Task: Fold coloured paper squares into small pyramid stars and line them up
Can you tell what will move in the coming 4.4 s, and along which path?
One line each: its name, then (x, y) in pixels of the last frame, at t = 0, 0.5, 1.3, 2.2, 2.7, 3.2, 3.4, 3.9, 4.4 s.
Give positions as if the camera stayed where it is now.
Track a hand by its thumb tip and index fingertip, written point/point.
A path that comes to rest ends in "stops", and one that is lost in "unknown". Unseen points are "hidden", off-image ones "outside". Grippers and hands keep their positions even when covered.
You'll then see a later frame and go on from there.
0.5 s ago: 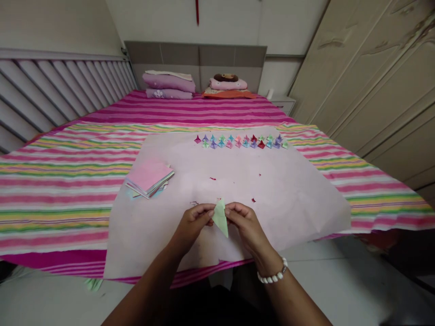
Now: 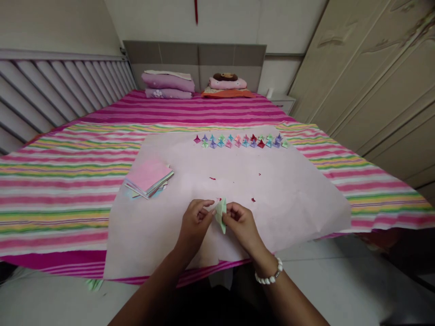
light green folded paper: (221, 214) (221, 217) (221, 212) (218, 205) (218, 209) (219, 208) (218, 209) (216, 207) (219, 209)
left hand: (215, 210)/(214, 204) (217, 215)/(217, 202) (213, 211)/(216, 206) (215, 208)/(215, 205) (217, 201)/(216, 209) (215, 198)/(218, 205) (220, 201)/(217, 208) (219, 210)/(210, 204) (220, 211)/(217, 208)
right hand: (220, 214)/(222, 215) (225, 212)/(220, 211) (226, 209)/(224, 208) (218, 213)/(219, 210) (215, 215)/(218, 220) (214, 215)/(215, 219) (213, 217)/(218, 226) (216, 216)/(220, 224) (221, 212)/(222, 206)

